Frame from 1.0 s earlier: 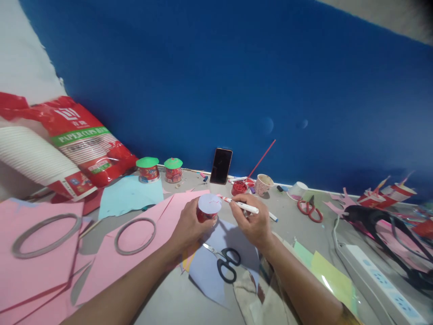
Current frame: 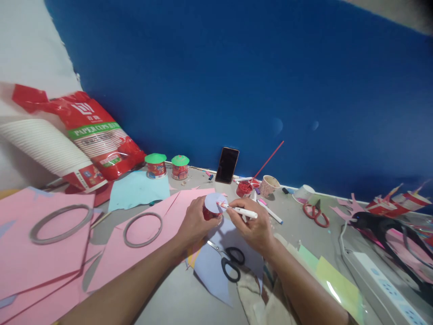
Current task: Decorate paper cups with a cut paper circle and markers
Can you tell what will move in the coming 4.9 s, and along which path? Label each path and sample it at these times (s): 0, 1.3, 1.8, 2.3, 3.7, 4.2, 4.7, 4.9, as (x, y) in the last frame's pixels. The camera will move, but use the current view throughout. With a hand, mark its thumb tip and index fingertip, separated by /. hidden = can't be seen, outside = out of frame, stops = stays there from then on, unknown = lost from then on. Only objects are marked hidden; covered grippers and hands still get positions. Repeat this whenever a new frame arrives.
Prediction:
white marker with red tip: (239, 209) (241, 211) (244, 209) (246, 206) stops
right hand: (230, 207)/(227, 210) (233, 208)/(231, 213) (237, 206)/(235, 212) (238, 204)/(237, 210) (239, 202)/(238, 207) stops

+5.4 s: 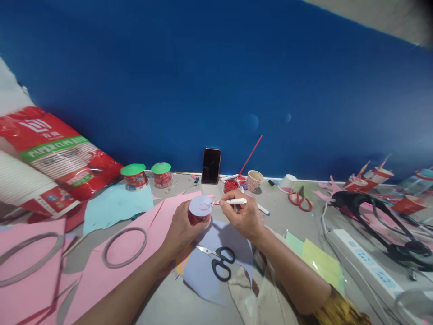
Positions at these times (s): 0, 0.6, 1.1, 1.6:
white marker with red tip: (230, 201) (232, 202) (232, 201) (221, 203)
right hand: (221, 201)/(222, 205) (226, 200)/(226, 204) (226, 199)/(225, 203) (214, 202)/(210, 206)

